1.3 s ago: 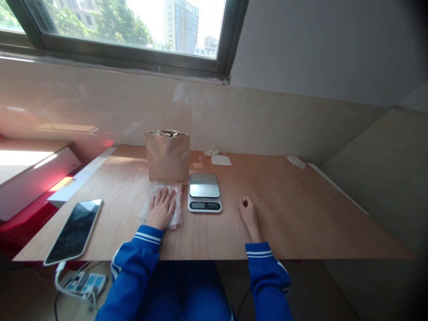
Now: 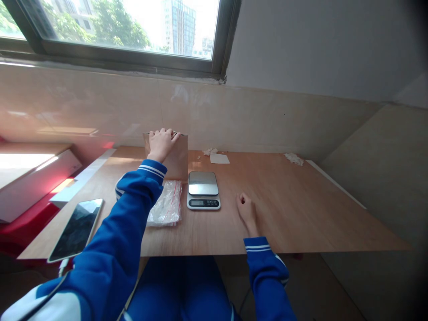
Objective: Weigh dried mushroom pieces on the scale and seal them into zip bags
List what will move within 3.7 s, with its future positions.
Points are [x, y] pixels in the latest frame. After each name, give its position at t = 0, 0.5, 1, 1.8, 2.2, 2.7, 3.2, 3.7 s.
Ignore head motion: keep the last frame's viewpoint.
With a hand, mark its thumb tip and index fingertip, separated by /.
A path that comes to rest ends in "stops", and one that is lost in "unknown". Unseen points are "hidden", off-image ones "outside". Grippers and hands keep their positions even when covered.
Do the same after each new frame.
left hand: [179, 134]/[173, 137] [175, 130]/[172, 135] [170, 125]/[169, 129] [213, 166]/[209, 165] [214, 177]/[210, 178] unknown

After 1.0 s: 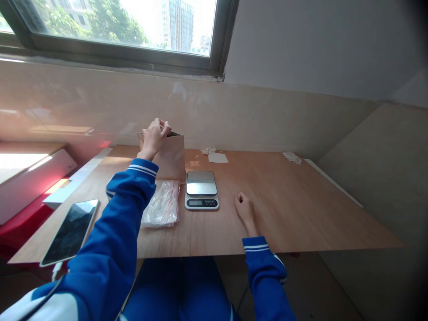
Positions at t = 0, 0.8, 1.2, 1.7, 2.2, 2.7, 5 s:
left hand: [167, 124]/[166, 128] [212, 166]/[207, 165] [213, 176]/[208, 178] unknown

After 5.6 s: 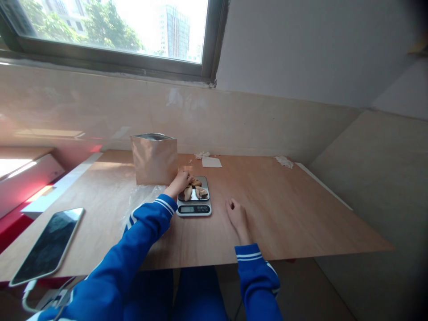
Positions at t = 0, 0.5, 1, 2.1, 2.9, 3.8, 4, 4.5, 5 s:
clear zip bag with red seal: hidden hidden hidden [151, 204] [158, 197] [177, 193] [175, 193] [173, 196] [172, 197]
ragged dried mushroom piece: [201, 193] [201, 193] [201, 193] [201, 193] [201, 193] [201, 193] [202, 192] [169, 193] [168, 199]
left hand: [192, 176]/[190, 181] [188, 191]/[187, 182] [182, 187]/[180, 185] [164, 208]/[162, 217] [162, 203]/[162, 209] [165, 187]/[164, 198] [164, 191]/[162, 202] [161, 193]/[160, 204] [158, 192]/[157, 204]
right hand: [227, 202]/[230, 211] [227, 202]/[231, 211] [228, 202]/[231, 211] [220, 200]/[224, 212] [170, 198]/[169, 200] [200, 194]/[200, 191] [203, 192]/[202, 189] [176, 192]/[172, 184] [187, 194]/[183, 186]

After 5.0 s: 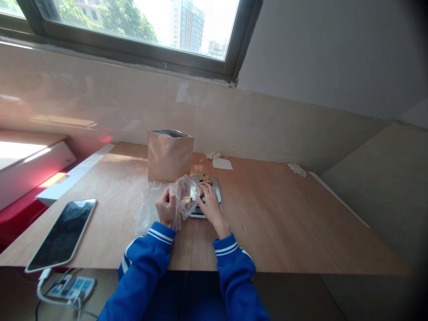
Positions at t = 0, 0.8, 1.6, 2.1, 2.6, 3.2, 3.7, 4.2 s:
clear zip bag with red seal: [185, 197] [185, 196] [185, 198] [185, 198] [183, 198] [187, 206] [199, 192] [201, 211]
pale oval dried mushroom piece: [202, 193] [195, 184] [185, 197] hidden hidden hidden [199, 194] [201, 214]
brown dried mushroom piece: [207, 180] hidden [204, 183] [187, 188] [187, 184] [191, 185] [195, 186] hidden
left hand: [172, 190]/[171, 203] [171, 190]/[170, 202] [171, 191]/[170, 203] [172, 190]/[171, 202] [176, 191]/[173, 203] [187, 203]/[184, 211] [191, 192]/[193, 200] [188, 205]/[188, 197]
right hand: [199, 194]/[196, 186] [204, 181]/[204, 178] [204, 184]/[201, 180] [190, 183]/[190, 180] [185, 189]/[185, 183] [188, 193]/[186, 193] [203, 204]/[208, 190] [230, 205]/[212, 204]

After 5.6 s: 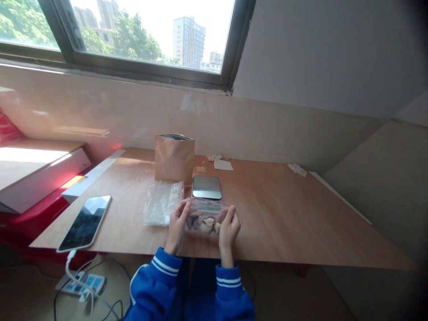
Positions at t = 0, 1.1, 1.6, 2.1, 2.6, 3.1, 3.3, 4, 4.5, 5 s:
left hand: [190, 203]/[194, 201] [183, 204]/[184, 205] [182, 204]/[183, 206] [185, 206]/[185, 205] [184, 206]/[184, 205] [181, 204]/[184, 204] [182, 205]/[184, 204] [186, 207]/[188, 207] [185, 206]/[187, 206] [188, 208]/[190, 207]
right hand: [233, 206]/[221, 212] [225, 206]/[221, 204] [225, 206]/[220, 206] [226, 207]/[220, 208] [224, 207]/[219, 208] [225, 209]/[221, 208] [227, 208]/[222, 208] [221, 209]/[219, 209] [219, 209]/[217, 208] [215, 209]/[213, 208]

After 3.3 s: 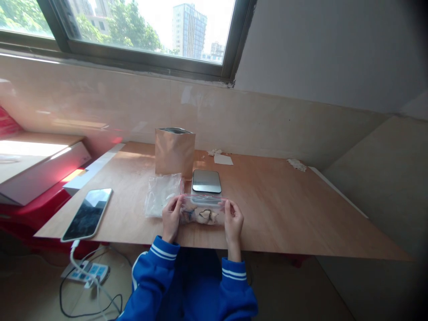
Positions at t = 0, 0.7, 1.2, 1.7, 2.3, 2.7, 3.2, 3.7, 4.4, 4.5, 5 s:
left hand: [182, 198]/[185, 197] [187, 200]/[188, 200] [186, 199]/[187, 200] [188, 201]/[190, 200] [193, 202]/[193, 201] [192, 203]/[192, 201] [194, 205]/[194, 204] [200, 208]/[200, 210] [201, 205]/[203, 210] [201, 205]/[204, 209] [194, 202]/[198, 206]
right hand: [227, 202]/[222, 201] [220, 203]/[219, 202] [219, 202]/[217, 202] [215, 202]/[213, 201] [211, 204]/[210, 203] [208, 205]/[208, 204] [208, 204]/[206, 203] [204, 205]/[200, 209] [208, 203]/[203, 207] [209, 203]/[205, 207] [213, 206]/[210, 208]

